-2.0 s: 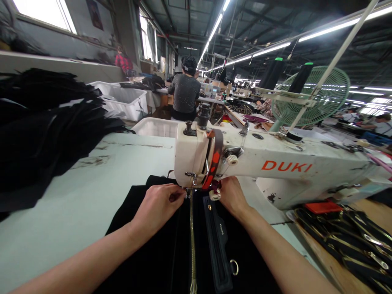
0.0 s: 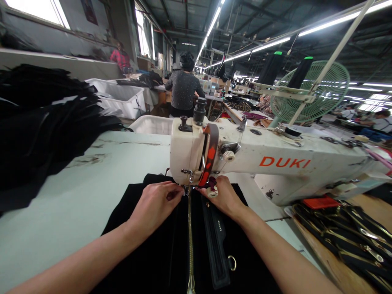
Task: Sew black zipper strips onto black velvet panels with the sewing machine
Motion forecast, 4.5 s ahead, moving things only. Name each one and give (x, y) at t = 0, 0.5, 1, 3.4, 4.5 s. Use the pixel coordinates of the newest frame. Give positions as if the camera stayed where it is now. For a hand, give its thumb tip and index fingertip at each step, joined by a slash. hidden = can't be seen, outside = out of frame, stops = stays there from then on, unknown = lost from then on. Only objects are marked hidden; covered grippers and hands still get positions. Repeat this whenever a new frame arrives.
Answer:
left hand: (182, 191)/(186, 194) (183, 191)/(186, 194) (183, 189)/(185, 193) (188, 208)/(193, 200) (183, 190)/(187, 193)
right hand: (201, 188)/(202, 194) (200, 188)/(201, 195) (193, 189)/(195, 193) outside (388, 136)/(377, 143)

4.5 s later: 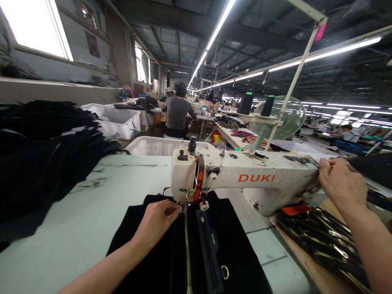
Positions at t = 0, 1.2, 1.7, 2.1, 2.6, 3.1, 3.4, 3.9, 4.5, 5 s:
black velvet panel with leather trim and gold ring: (222, 247) (222, 253) (234, 252) (233, 252) (233, 256) stops
black zipper strip with gold teeth: (187, 250) (189, 253) (203, 260) (202, 252) stops
right hand: (323, 155)/(323, 158) (194, 211)/(193, 211) (189, 230)/(183, 225) (190, 216)/(190, 221) (194, 206)/(198, 214) (191, 212)/(191, 213) (190, 212)/(189, 213) stops

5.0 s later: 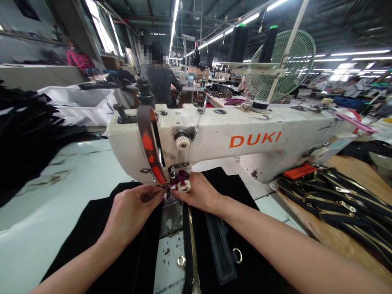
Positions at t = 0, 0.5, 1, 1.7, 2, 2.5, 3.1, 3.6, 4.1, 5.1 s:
right hand: (173, 192)/(176, 194) (173, 192)/(174, 192) (177, 188)/(177, 193) (174, 192)/(174, 193) (173, 192)/(173, 192) (173, 191)/(174, 192) (182, 182)/(183, 194) (175, 189)/(180, 197) (178, 185)/(184, 192) (177, 189)/(181, 193)

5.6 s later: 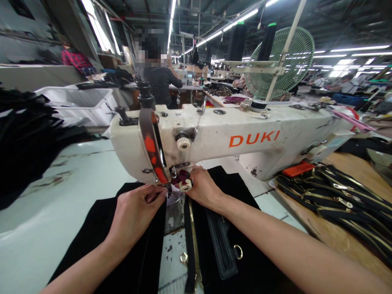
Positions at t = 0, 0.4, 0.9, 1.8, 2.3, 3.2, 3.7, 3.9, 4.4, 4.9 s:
right hand: (178, 186)/(182, 192) (175, 189)/(176, 192) (172, 190)/(174, 193) (176, 191)/(177, 193) (173, 191)/(175, 192) (172, 191)/(175, 192) (176, 189)/(176, 190) (176, 189)/(177, 189) (173, 191)/(175, 191) (171, 191)/(172, 191)

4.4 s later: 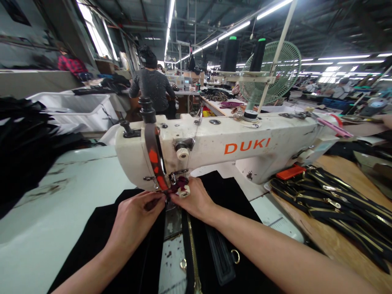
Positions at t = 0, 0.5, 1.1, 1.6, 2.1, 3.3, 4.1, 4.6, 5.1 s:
right hand: (172, 197)/(173, 197) (170, 197)/(170, 197) (174, 194)/(174, 195) (172, 197)/(171, 198) (172, 196)/(175, 197) (172, 196)/(174, 198) (173, 196)/(178, 202) (217, 182)/(220, 187) (327, 132)/(321, 151)

